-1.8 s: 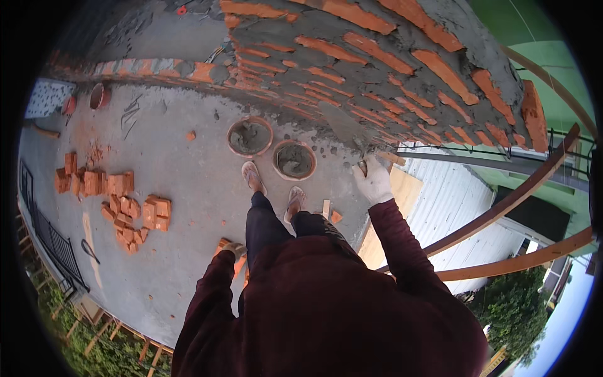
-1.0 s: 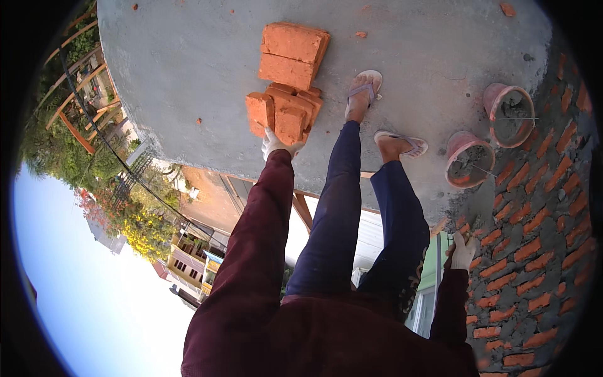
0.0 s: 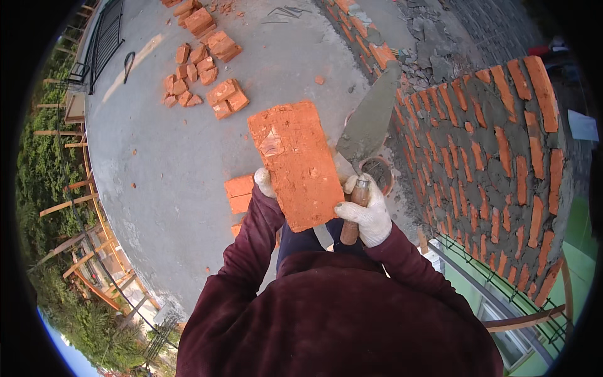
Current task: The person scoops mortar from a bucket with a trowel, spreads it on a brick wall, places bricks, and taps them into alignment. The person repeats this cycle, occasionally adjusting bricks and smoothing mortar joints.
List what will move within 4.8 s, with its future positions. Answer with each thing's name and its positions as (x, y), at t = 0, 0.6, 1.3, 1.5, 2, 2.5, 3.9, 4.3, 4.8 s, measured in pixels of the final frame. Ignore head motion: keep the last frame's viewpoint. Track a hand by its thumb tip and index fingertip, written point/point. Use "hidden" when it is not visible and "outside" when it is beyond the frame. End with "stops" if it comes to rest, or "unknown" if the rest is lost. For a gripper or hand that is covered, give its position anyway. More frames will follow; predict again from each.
steel trowel with wooden handle: (366, 132) (562, 223) (506, 306) (489, 305) (499, 300) hidden (579, 226) (579, 225) (577, 240)
orange clay brick: (296, 165) (520, 133) (556, 206) (560, 198) (559, 210) (554, 213) (548, 213) (549, 216) (545, 220)
left hand: (259, 175)/(301, 135) (541, 125)/(530, 87) (551, 226)/(580, 215) (558, 208)/(580, 216) (561, 215)/(574, 224) (557, 222)/(573, 223) (560, 203)/(571, 201) stops
right hand: (337, 209)/(346, 190) (527, 212)/(530, 214) (499, 287)/(494, 280) (479, 293)/(473, 288) (489, 295)/(483, 288) (562, 316)/(563, 304) (589, 224)/(587, 223) (590, 226)/(588, 226) (588, 241)/(584, 244)

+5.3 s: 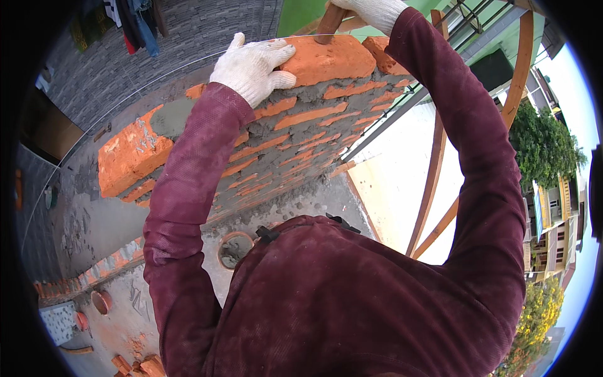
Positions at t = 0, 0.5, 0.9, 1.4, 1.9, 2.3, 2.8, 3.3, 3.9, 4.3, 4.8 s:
steel trowel with wooden handle: (330, 23) (329, 20) (310, 26) (347, 28) (355, 36) (426, 83) (328, 99) (355, 158) (285, 234) (246, 246) (235, 254)
left hand: (292, 81)/(289, 45) (292, 78)/(289, 47) (284, 76)/(281, 53) (286, 77)/(296, 59) (287, 74)/(297, 55) (270, 73)/(285, 51) (302, 69)/(296, 53) (250, 290)/(247, 288) (337, 319)/(327, 320) (304, 312)/(294, 314) (270, 280)/(269, 281)
right hand: outside outside outside (352, 0)/(365, 7) outside/(375, 5) (417, 127)/(417, 121) (351, 125)/(359, 125) (365, 180)/(365, 180) (304, 229)/(303, 225) (245, 235)/(238, 232) (244, 247)/(238, 244)

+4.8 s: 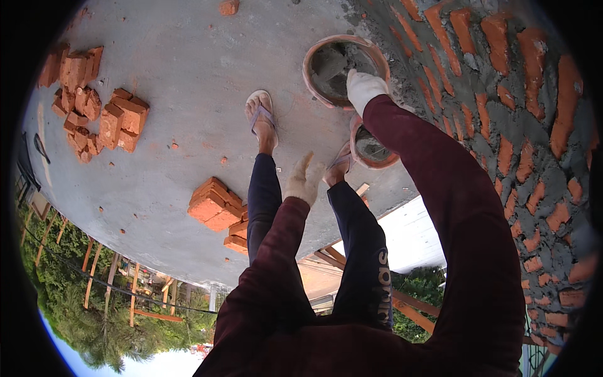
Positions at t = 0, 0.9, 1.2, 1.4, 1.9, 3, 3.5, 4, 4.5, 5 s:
steel trowel with wooden handle: (337, 70) (347, 92) (351, 94) (349, 93) (351, 98) hidden hidden hidden hidden (427, 156)
pink mortar bucket: (345, 72) (358, 77) (362, 77) (360, 79) (343, 75) stops
left hand: (321, 166)/(310, 153) (325, 74)/(325, 76) (325, 71)/(326, 79) (322, 73)/(322, 81) (273, 78)/(273, 82) (185, 152)/(188, 131) (163, 34)/(171, 37) outside outside (287, 223)/(262, 185)
right hand: (360, 89)/(360, 73) (348, 120)/(353, 117) (349, 120)/(351, 119) (346, 122)/(347, 119) (351, 142)/(354, 137) unknown

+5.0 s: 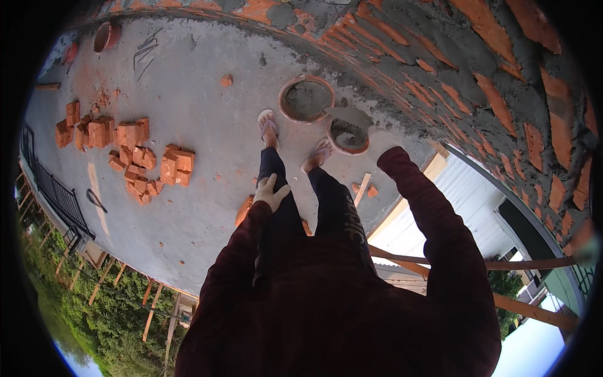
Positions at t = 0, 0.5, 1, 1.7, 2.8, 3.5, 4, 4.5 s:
steel trowel with wooden handle: (354, 121) (318, 94) (300, 110) (320, 118) (591, 225) (578, 162) (508, 117) (369, 126)
left hand: (287, 188)/(272, 173) (289, 203)/(280, 190) (285, 204)/(277, 191) (280, 192)/(274, 180) (267, 157)/(257, 145) (236, 84)/(239, 77) (252, 87)/(252, 85) (257, 125)/(253, 120)
right hand: (374, 139)/(375, 133) (332, 98)/(331, 94) (305, 128)/(307, 125) (331, 151)/(332, 146) (558, 256)/(556, 243) (551, 228)/(534, 187) (481, 205)/(449, 171) (382, 171)/(389, 165)

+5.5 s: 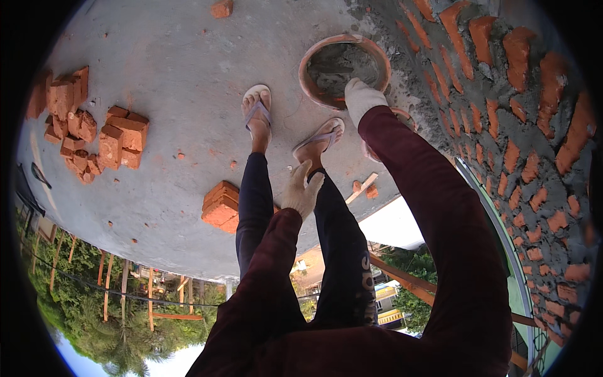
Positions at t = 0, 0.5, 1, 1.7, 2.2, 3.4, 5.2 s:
steel trowel with wooden handle: (337, 85) (350, 86) (344, 103) (400, 149) hidden hidden hidden
pink mortar bucket: (345, 72) (342, 72) (358, 83) (346, 79) stops
left hand: (318, 174)/(305, 161) (299, 63)/(299, 68) (328, 88)/(323, 84) (268, 86)/(265, 88) (220, 125)/(208, 105) outside outside
right hand: (361, 98)/(361, 79) (359, 114)/(363, 107) (346, 135)/(350, 131) (403, 207)/(403, 195) unknown

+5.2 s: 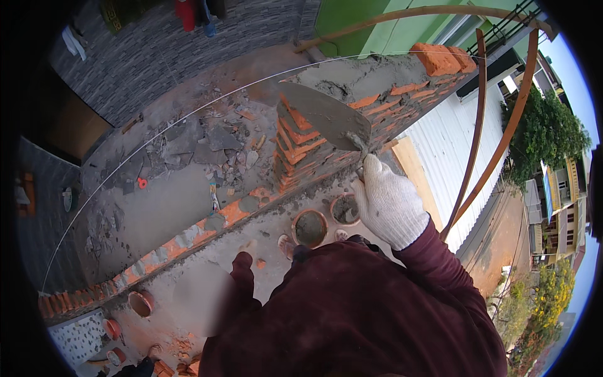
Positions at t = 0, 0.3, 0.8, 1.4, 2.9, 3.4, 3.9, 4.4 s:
steel trowel with wooden handle: (337, 123) (340, 120) (378, 131) (350, 193) (412, 308) (434, 206) (469, 131) (466, 125)
orange clay brick: hidden hidden hidden (400, 303) (391, 302) (389, 235) (431, 107) (414, 60)
left hand: (256, 242)/(253, 243) (262, 242)/(260, 243) (316, 288)/(312, 289) (419, 259)/(414, 264) (408, 335)/(395, 316) (433, 233)/(397, 238) (421, 128)/(402, 58) (394, 71)/(392, 31)
right hand: (355, 188)/(368, 179) (376, 171)/(377, 151) (393, 155)/(391, 145) (368, 190)/(366, 186) (437, 303)/(427, 298) (449, 234)/(440, 213) (464, 166)/(457, 156) (462, 156)/(455, 149)

